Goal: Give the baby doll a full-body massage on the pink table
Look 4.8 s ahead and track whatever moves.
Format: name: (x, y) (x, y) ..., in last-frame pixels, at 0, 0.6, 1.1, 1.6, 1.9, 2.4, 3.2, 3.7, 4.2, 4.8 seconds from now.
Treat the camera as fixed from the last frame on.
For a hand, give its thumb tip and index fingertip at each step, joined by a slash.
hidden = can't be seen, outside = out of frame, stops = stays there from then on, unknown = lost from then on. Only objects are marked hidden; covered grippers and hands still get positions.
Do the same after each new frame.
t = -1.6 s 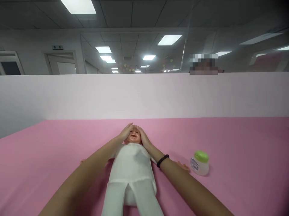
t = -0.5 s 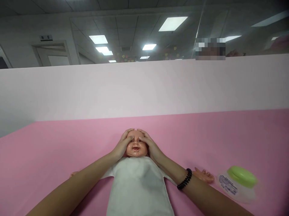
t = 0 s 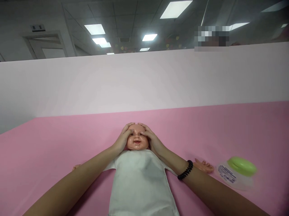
left hand: (134, 130)/(136, 124) (135, 131)/(136, 124) (134, 130)/(136, 124) (136, 131)/(135, 124) (136, 130)/(135, 124) (135, 133)/(132, 123) (135, 148)/(131, 123) stops
right hand: (141, 132)/(139, 124) (141, 131)/(139, 124) (139, 132)/(139, 124) (139, 132)/(138, 124) (139, 132)/(139, 124) (139, 136)/(139, 123) (141, 149)/(138, 122) stops

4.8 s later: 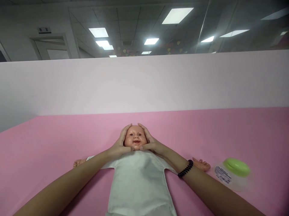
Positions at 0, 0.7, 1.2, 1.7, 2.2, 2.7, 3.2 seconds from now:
baby doll in white onesie: (139, 184) (140, 190) outside hidden hidden hidden hidden
small clear bottle with green cap: (232, 173) (232, 173) (227, 171) outside outside outside outside
left hand: (136, 149)/(131, 124) (133, 140)/(131, 124) (130, 150)/(133, 140) outside (170, 195)/outside outside/(216, 212) (133, 169)/(150, 148)
right hand: (139, 148)/(138, 124) (139, 132)/(142, 123) (220, 166)/(216, 152) outside/(191, 189) (187, 195)/(189, 204) outside/(211, 163) (104, 207)/(110, 149)

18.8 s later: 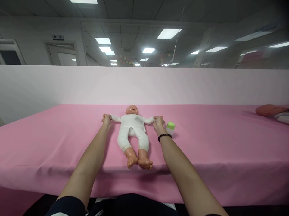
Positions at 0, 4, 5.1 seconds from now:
left hand: (111, 115)/(107, 117) (119, 120)/(121, 121) unknown

